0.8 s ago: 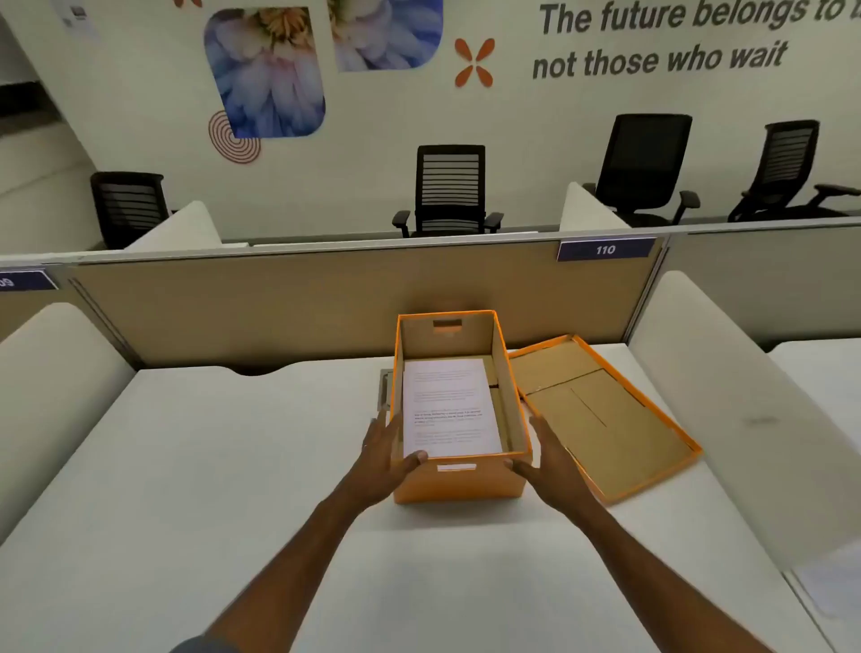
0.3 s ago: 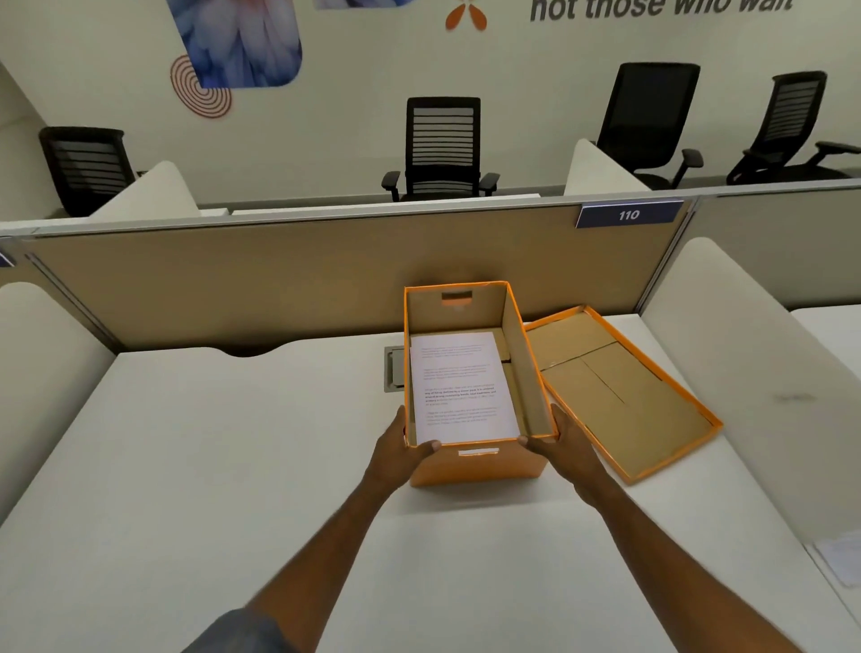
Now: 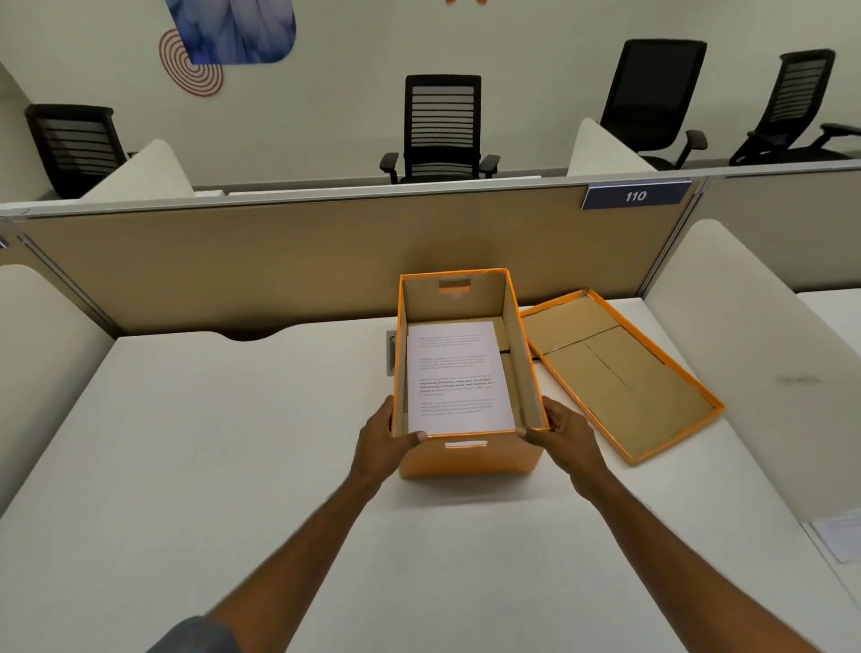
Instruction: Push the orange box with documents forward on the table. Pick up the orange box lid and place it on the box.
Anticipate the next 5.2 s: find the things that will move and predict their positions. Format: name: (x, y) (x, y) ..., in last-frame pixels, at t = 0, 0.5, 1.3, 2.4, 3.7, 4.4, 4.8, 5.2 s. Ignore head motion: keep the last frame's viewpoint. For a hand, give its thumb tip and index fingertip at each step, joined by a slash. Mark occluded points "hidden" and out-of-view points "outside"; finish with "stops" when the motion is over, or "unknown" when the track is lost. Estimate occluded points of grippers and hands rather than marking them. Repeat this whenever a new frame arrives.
orange cardboard box with documents: (465, 373) (410, 438) (381, 455) stops
orange box lid: (620, 373) (620, 373) (620, 373) (620, 373) (608, 417) (606, 415) (527, 386) (513, 309)
left hand: (427, 434)/(412, 404) (353, 553)/(321, 489) (480, 533)/(421, 451) (673, 490)/(643, 452) (608, 525)/(559, 474) (565, 568)/(542, 495) (524, 512)/(579, 452) (569, 454)/(533, 402)
right hand: (519, 432)/(524, 400) (472, 542)/(481, 484) (538, 514)/(577, 464) (703, 447)/(711, 416) (720, 485)/(709, 447) (736, 557)/(744, 507) (675, 521)/(672, 474) (552, 466)/(515, 453)

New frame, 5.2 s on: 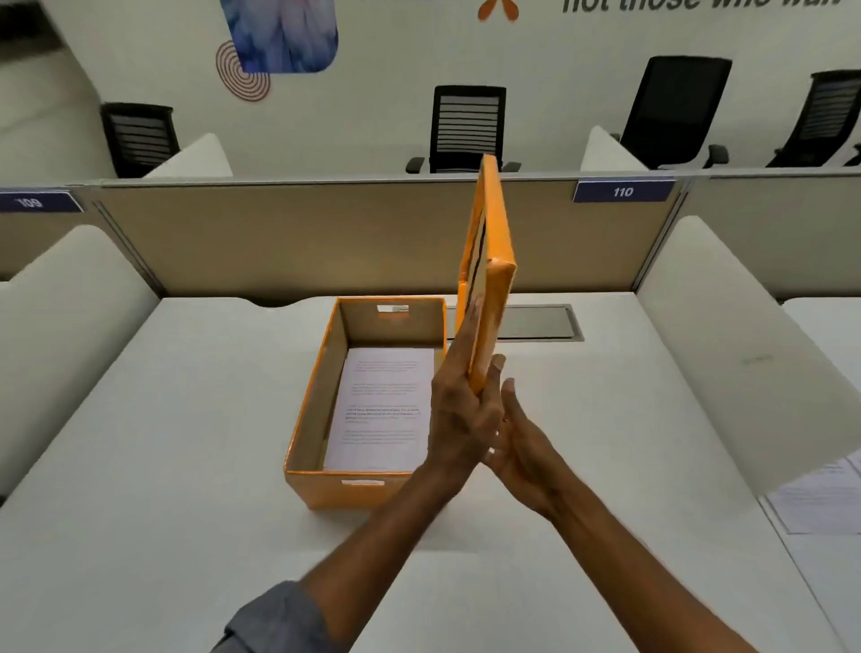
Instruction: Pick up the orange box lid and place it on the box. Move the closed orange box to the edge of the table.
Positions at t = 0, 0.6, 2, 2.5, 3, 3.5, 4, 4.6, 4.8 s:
orange cardboard box with documents: (377, 401) (377, 401) (377, 401) (377, 401) (377, 401) (377, 401) (373, 531) (338, 512) (272, 472)
orange box lid: (486, 269) (388, 351) (395, 425) (399, 448) (385, 410) (388, 408) (378, 404) (344, 390) (281, 349)
left hand: (501, 361)/(476, 320) (325, 404)/(297, 394) (356, 317)/(345, 301) (374, 310)/(372, 315) (354, 383)/(364, 364) (348, 414)/(344, 382) (301, 474)/(290, 446) (250, 463)/(240, 434) (166, 423)/(157, 396)
right hand: (499, 387)/(476, 385) (437, 412)/(452, 377) (401, 316)/(419, 303) (404, 311)/(420, 316) (370, 399)/(389, 365) (397, 417)/(425, 381) (422, 482)/(431, 459) (386, 465)/(391, 443) (304, 426)/(314, 405)

